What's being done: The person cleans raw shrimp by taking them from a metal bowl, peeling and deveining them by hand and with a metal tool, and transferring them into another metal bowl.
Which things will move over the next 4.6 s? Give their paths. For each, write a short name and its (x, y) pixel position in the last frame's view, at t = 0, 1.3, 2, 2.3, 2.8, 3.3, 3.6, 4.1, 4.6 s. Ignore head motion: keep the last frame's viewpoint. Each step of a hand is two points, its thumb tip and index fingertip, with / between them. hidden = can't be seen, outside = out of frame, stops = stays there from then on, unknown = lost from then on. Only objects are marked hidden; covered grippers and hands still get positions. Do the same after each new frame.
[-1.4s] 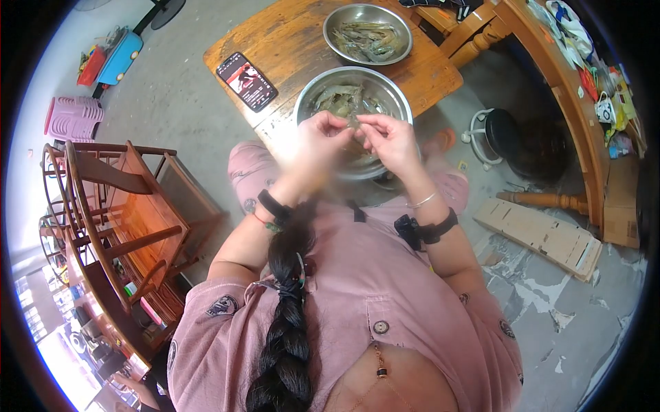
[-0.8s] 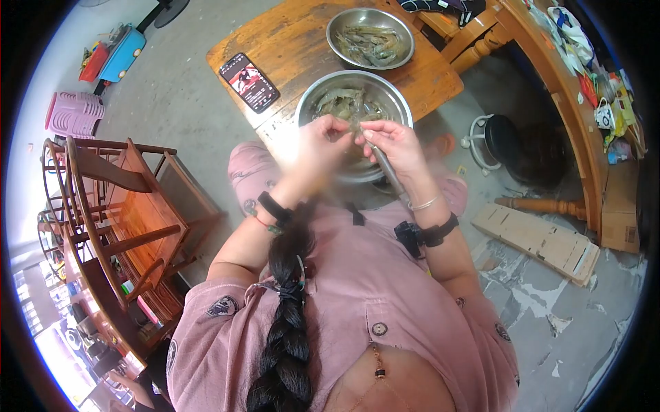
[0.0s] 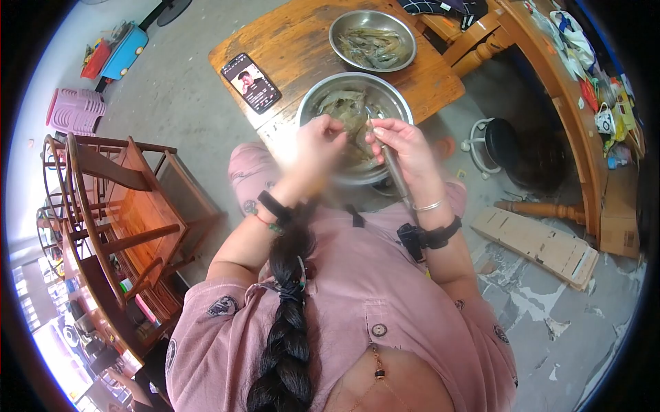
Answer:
metal deveining tool: (394, 168) (410, 162) (402, 167) (393, 171) (379, 118) hidden hidden hidden hidden
raw shrimp: hidden hidden (363, 100) (362, 121) (360, 121) (347, 126) (347, 126) (346, 125) (352, 121)
left hand: (344, 132)/(338, 126) (384, 57)/(389, 56) (363, 108)/(370, 92) (352, 127)/(358, 111) (348, 124)/(344, 113) (344, 125)/(337, 118) stops
right hand: (379, 127)/(370, 121) (390, 117)/(384, 111) (392, 117)/(388, 111) (382, 123)/(377, 116) (386, 121)/(380, 113) (361, 133)/(356, 126) (361, 134)/(357, 127) (360, 134)/(356, 128) (361, 131)/(357, 122)

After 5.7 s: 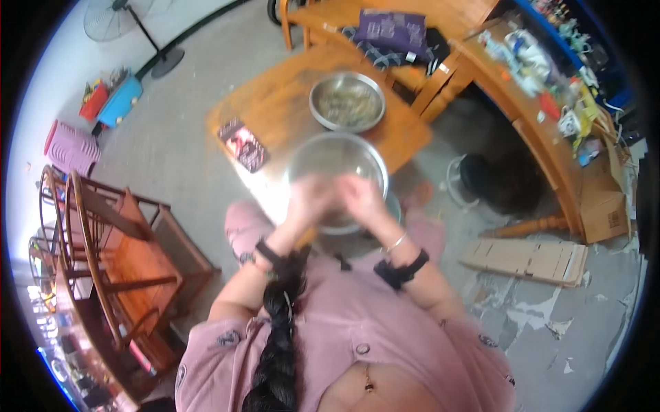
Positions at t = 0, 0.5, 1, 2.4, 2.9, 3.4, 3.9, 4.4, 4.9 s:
metal deveining tool: hidden hidden (362, 213) (385, 201) (390, 199) (389, 206) hidden hidden hidden
raw shrimp: hidden hidden hidden hidden hidden (365, 96) (349, 153) (340, 166) (342, 166)
left hand: (334, 188)/(326, 186) (336, 187)/(330, 183) (336, 183)/(330, 178) (352, 105)/(356, 100) (365, 110)/(364, 109) (352, 109)/(350, 108) (342, 146)/(335, 141) (332, 164)/(327, 158) (336, 165)/(334, 155)
right hand: (343, 183)/(338, 178) (342, 181)/(337, 177) (341, 177)/(337, 175) (366, 169)/(361, 166) (369, 167)/(365, 165) (370, 173)/(365, 171) (364, 167)/(359, 165) (350, 169)/(347, 166) (352, 170)/(349, 166)

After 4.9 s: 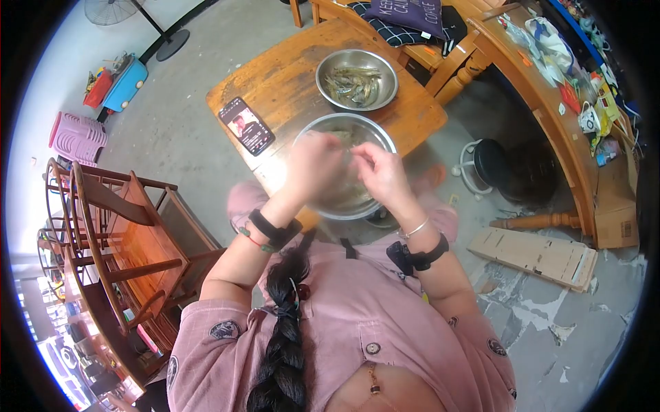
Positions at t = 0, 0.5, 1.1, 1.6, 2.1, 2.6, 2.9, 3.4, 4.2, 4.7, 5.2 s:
metal deveining tool: hidden hidden hidden hidden hidden (373, 195) (384, 191) (389, 183) (393, 182) (400, 195) hidden
raw shrimp: hidden hidden hidden hidden hidden hidden hidden hidden hidden (370, 80) (358, 147)
left hand: (341, 149)/(339, 138) (346, 151)/(341, 142) (345, 155)/(340, 146) (345, 153)/(339, 146) (339, 160)/(335, 153) (339, 161)/(336, 152) (329, 157)/(325, 151) (343, 107)/(341, 102) (366, 81)/(371, 78) (370, 82)/(370, 77) (349, 146)/(351, 135)
right hand: (358, 155)/(355, 151) (358, 153)/(353, 142) (355, 154)/(350, 144) (357, 151)/(352, 145) (355, 153)/(349, 149) (354, 155)/(348, 152) (364, 151)/(359, 148) (374, 149)/(369, 146) (375, 148)/(370, 146) (381, 154)/(376, 151) (373, 152)/(368, 147)

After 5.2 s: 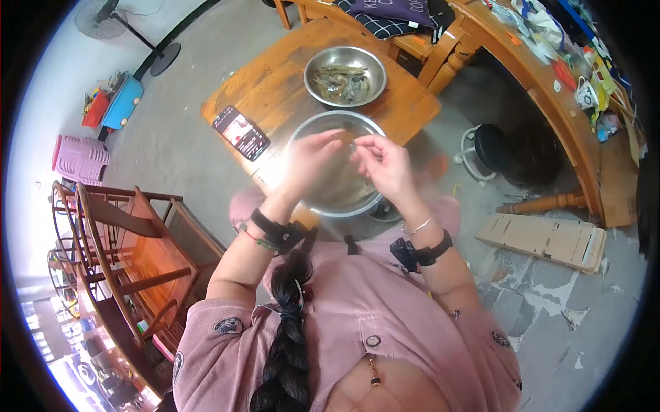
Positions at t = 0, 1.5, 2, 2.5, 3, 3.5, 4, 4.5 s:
raw shrimp: (346, 143) (333, 152) (334, 155) stops
left hand: (338, 143)/(340, 132) (330, 159)/(322, 155) (334, 162)/(326, 156) (337, 165)/(329, 161) (337, 165)/(328, 162) (334, 169)/(328, 167) (333, 166)/(327, 164) (330, 164)/(324, 161)
right hand: (361, 146)/(356, 143) (345, 166)/(341, 159) (345, 163)/(342, 155) (344, 162)/(337, 152) (344, 159)/(340, 154) (345, 161)/(340, 157) (348, 159)/(342, 157) (355, 154)/(348, 150)

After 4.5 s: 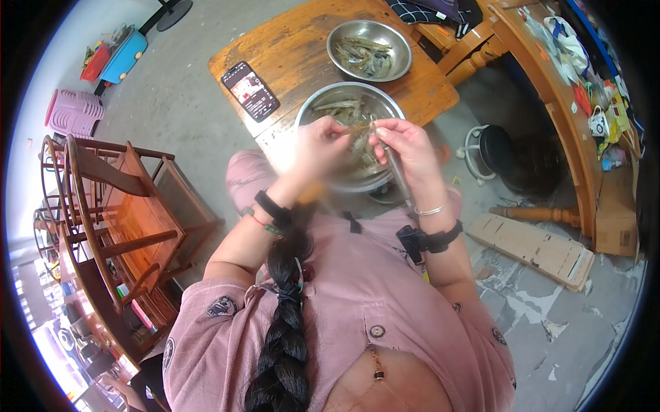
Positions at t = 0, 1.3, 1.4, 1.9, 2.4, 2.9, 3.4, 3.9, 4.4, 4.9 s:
metal deveining tool: (396, 169) (408, 155) (407, 157) (407, 170) hidden hidden hidden hidden hidden hidden
raw shrimp: hidden (373, 45) (370, 46) (364, 54) (365, 119) (364, 125) (362, 124) (360, 127) (359, 127) (356, 132)
left hand: (350, 134)/(344, 130) (361, 45)/(363, 42) (356, 45)/(361, 40) (361, 50)/(359, 43) (354, 123)/(347, 117) (354, 131)/(346, 126) (351, 131)/(345, 124) (354, 132)/(347, 127) (356, 132)/(349, 128) (352, 139)/(345, 135)
right hand: (381, 128)/(374, 123) (391, 122)/(385, 119) (389, 124)/(384, 121) (391, 131)/(384, 127) (376, 134)/(373, 128) (370, 137)/(368, 133) (368, 137)/(365, 134) (367, 136)/(366, 127) (367, 131)/(365, 123) (364, 134)/(360, 130)

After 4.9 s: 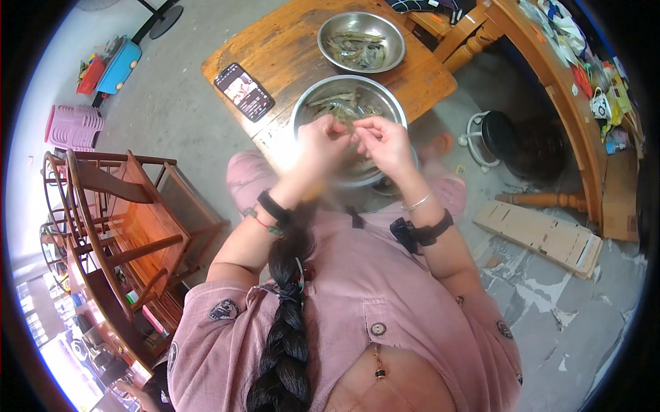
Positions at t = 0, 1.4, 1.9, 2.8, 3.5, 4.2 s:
metal deveining tool: hidden (398, 149) (403, 147) (409, 177) hidden hidden
raw shrimp: hidden hidden hidden (353, 61) (346, 128) (345, 133)
left hand: (347, 133)/(340, 130) (356, 52)/(355, 42) (360, 37)/(365, 33) (353, 61)/(348, 56) (326, 123)/(323, 117) (342, 132)/(335, 122)
right hand: (359, 127)/(354, 123) (382, 109)/(376, 107) (380, 109)/(375, 107) (389, 129)/(384, 127) (370, 135)/(365, 132) (358, 135)/(356, 130)

